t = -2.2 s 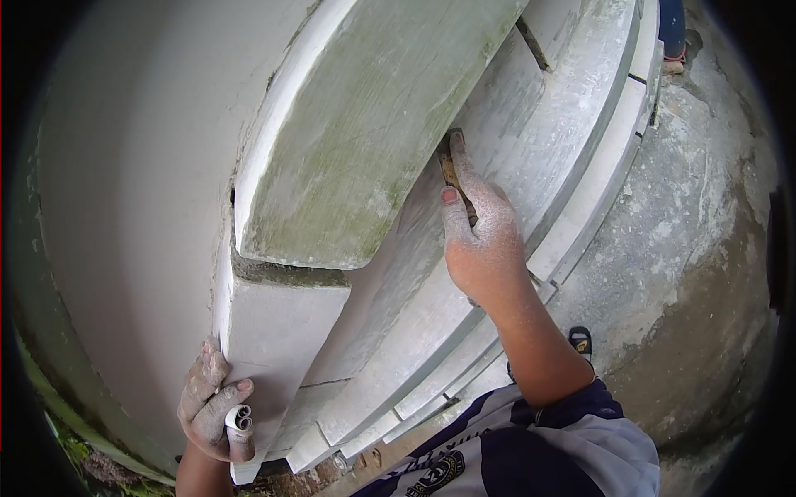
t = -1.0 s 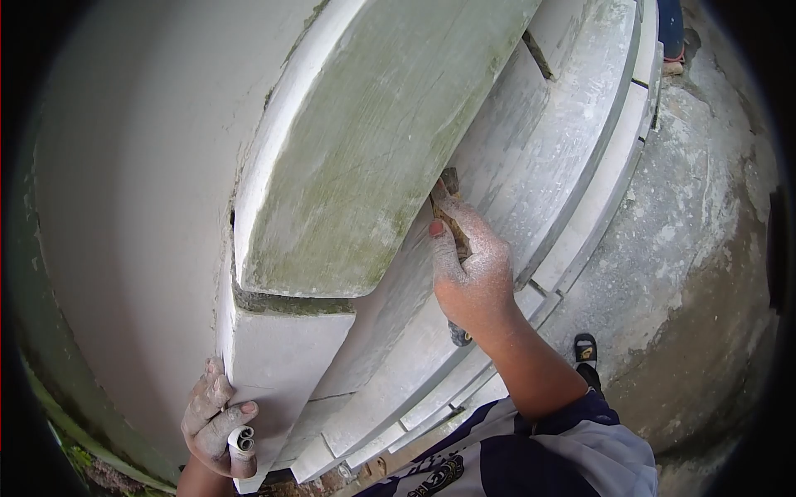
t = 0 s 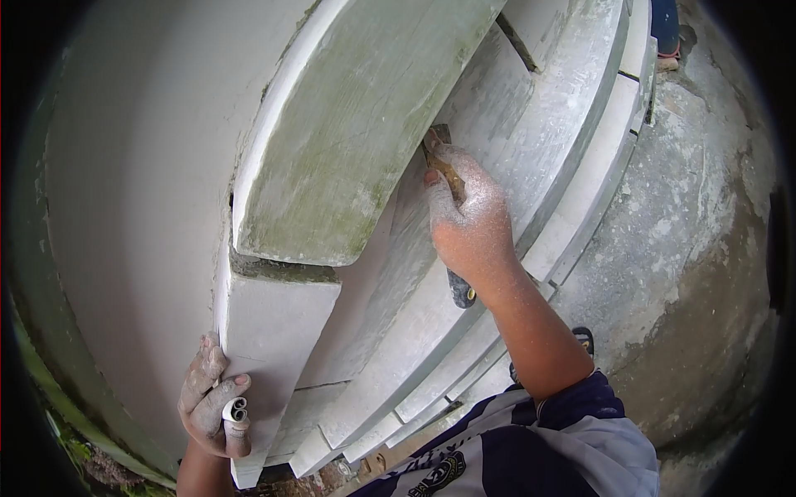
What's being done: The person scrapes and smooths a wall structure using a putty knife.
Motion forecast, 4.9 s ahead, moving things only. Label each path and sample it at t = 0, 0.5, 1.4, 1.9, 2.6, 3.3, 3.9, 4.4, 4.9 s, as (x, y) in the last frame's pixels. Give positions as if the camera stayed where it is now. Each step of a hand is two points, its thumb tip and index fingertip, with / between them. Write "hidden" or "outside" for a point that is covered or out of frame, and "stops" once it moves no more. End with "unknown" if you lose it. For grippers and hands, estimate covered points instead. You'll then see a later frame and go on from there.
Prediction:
yellow and black putty knife: (456, 204) (444, 231) (439, 242) (457, 159) (453, 191) (455, 219) (464, 156) (471, 152) (486, 181)
right hand: (431, 179)/(432, 155) (420, 209)/(419, 181) (418, 207)/(416, 183) (437, 126)/(438, 100) (427, 177)/(426, 143) (436, 197)/(432, 166) (440, 127)/(439, 99) (448, 122)/(447, 97) (465, 149)/(466, 126)

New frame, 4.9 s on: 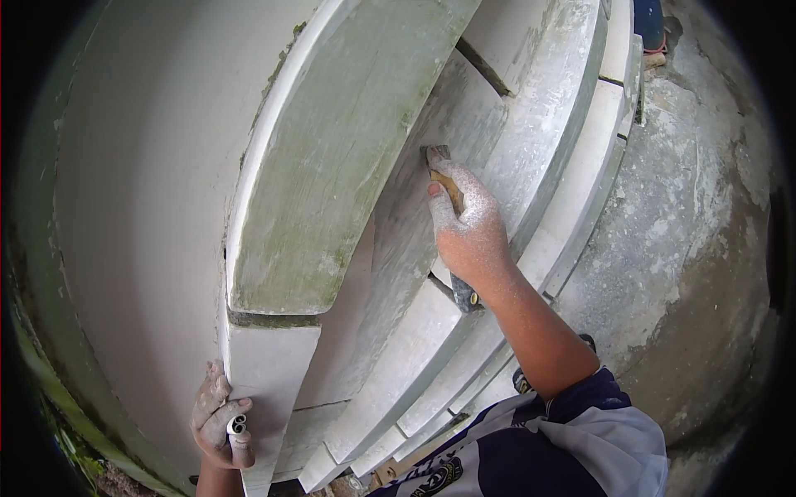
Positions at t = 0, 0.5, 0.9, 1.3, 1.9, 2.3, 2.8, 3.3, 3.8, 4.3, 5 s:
yellow and black putty knife: (456, 217) (464, 174) (467, 189) (471, 135) (479, 114) (475, 133) (473, 178) (461, 160) (465, 115) (467, 129) (460, 152)
left hand: (241, 429)/(245, 410) (242, 429)/(246, 412) (240, 433)/(239, 408) (242, 429)/(243, 412) (242, 430)/(245, 413) (242, 428)/(246, 412) (239, 431)/(246, 411) (242, 432)/(246, 409) (239, 434)/(241, 405) (229, 427)/(227, 392) (225, 422)/(223, 388)
right hand: (434, 190)/(436, 164) (442, 159)/(458, 130) (443, 165)/(451, 144) (454, 99)/(452, 74) (460, 90)/(462, 75) (450, 113)/(457, 102) (449, 145)/(456, 117) (439, 143)/(446, 117) (446, 97)/(450, 76) (449, 116)/(454, 77) (446, 149)/(445, 124)

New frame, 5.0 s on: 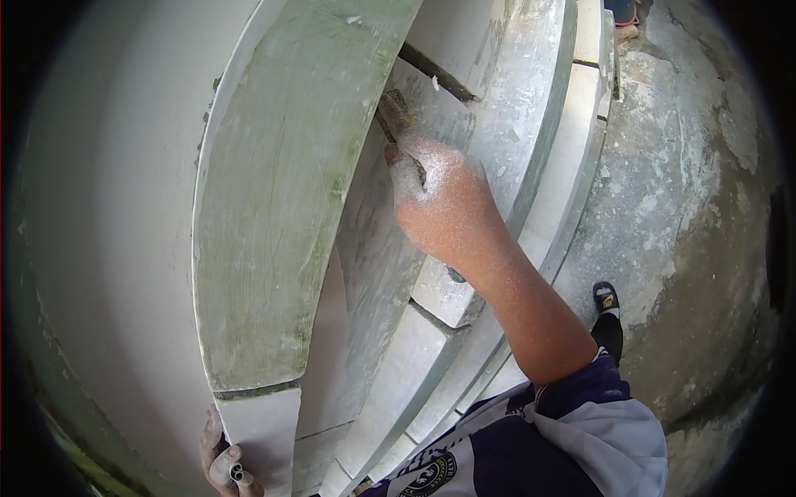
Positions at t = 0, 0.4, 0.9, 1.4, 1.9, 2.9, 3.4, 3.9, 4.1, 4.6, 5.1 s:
yellow and black putty knife: (422, 180) (409, 131) (420, 144) (421, 216) (417, 230) (406, 219) (397, 211) (395, 209) (405, 239) (391, 188) (394, 185)
left hand: (234, 468)/(226, 439) (232, 470)/(229, 441) (232, 469)/(231, 442) (236, 471)/(231, 440) (236, 470)/(234, 439) (233, 468)/(232, 440) (232, 472)/(228, 441) (229, 474)/(218, 438) (230, 471)/(220, 437) (223, 470)/(211, 431) (229, 474)/(218, 439)
right hand: (405, 180)/(402, 150) (405, 139)/(405, 120) (409, 141)/(403, 121) (409, 213)/(401, 193) (401, 228)/(390, 182) (388, 215)/(382, 191) (391, 211)/(382, 176) (390, 208)/(380, 153) (391, 236)/(381, 194) (388, 197)/(385, 167) (394, 193)/(383, 154)

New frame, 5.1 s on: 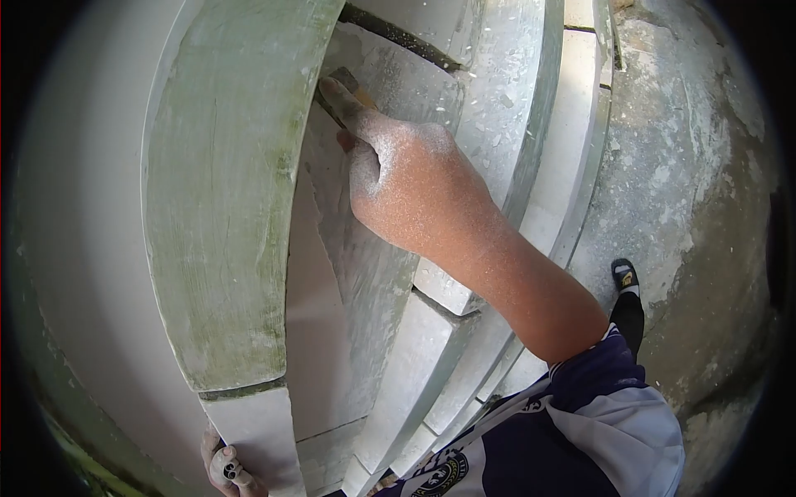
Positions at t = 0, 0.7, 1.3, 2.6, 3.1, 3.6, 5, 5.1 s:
yellow and black putty knife: (373, 163) (361, 143) (356, 203) (356, 258) (364, 239) (370, 265) (383, 217) (393, 244)
right hand: (373, 171)/(359, 131) (370, 148)/(362, 123) (343, 170)/(349, 151) (323, 214)/(315, 234) (336, 203)/(335, 206) (341, 229)/(336, 239) (341, 205)/(349, 215) (353, 213)/(361, 232)

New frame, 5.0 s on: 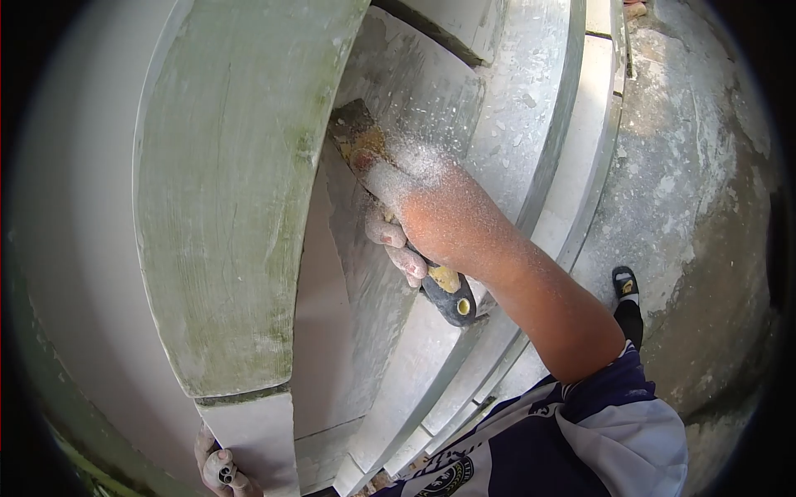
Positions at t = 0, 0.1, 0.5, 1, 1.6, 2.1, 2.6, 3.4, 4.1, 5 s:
yellow and black putty knife: (400, 215) (409, 244) (409, 229) (374, 167) (376, 200) (383, 109) (376, 251) (383, 195) (377, 178) (420, 173)
right hand: (356, 199)/(363, 211) (369, 209)/(375, 229) (368, 182)/(373, 203) (341, 104)/(340, 130) (350, 108)/(334, 133) (364, 51)/(352, 75) (335, 194)/(333, 218) (357, 128)/(349, 154) (359, 105)/(344, 126) (395, 97)/(394, 124)

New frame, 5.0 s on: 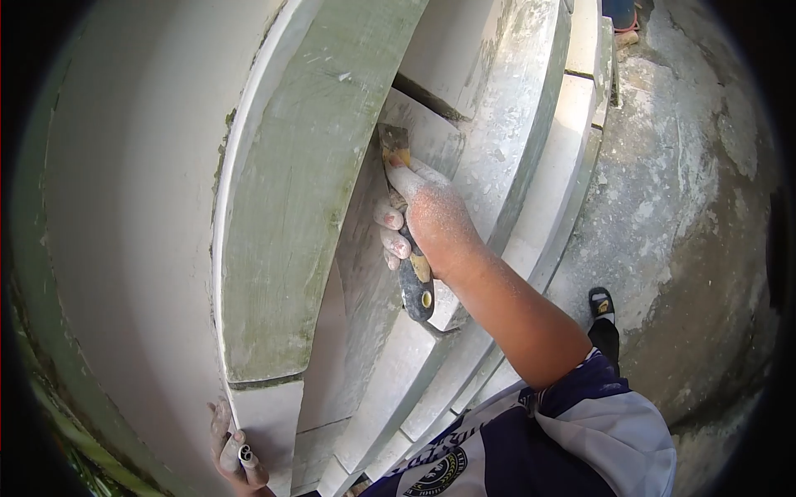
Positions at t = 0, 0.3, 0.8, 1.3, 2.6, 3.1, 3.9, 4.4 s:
yellow and black putty knife: (405, 224) (410, 205) (421, 182) (410, 232) (429, 198) (430, 197) (419, 236) (431, 193)
rolled white sandpaper: (247, 456) (243, 450) (245, 449) (245, 448) (247, 249) (230, 246) (233, 242) hidden
left hand: (246, 459)/(234, 428) (244, 453)/(228, 419) (245, 450)/(228, 420) (246, 448)/(227, 416) (255, 264)/(232, 182) (230, 271)/(218, 175) (232, 273)/(218, 172) unknown
right hand: (390, 165)/(389, 187) (400, 153)/(392, 172) (414, 126)/(403, 138) (393, 180)/(393, 201) (422, 145)/(415, 163) (418, 148)/(410, 166) (400, 185)/(393, 201) (425, 137)/(421, 158)

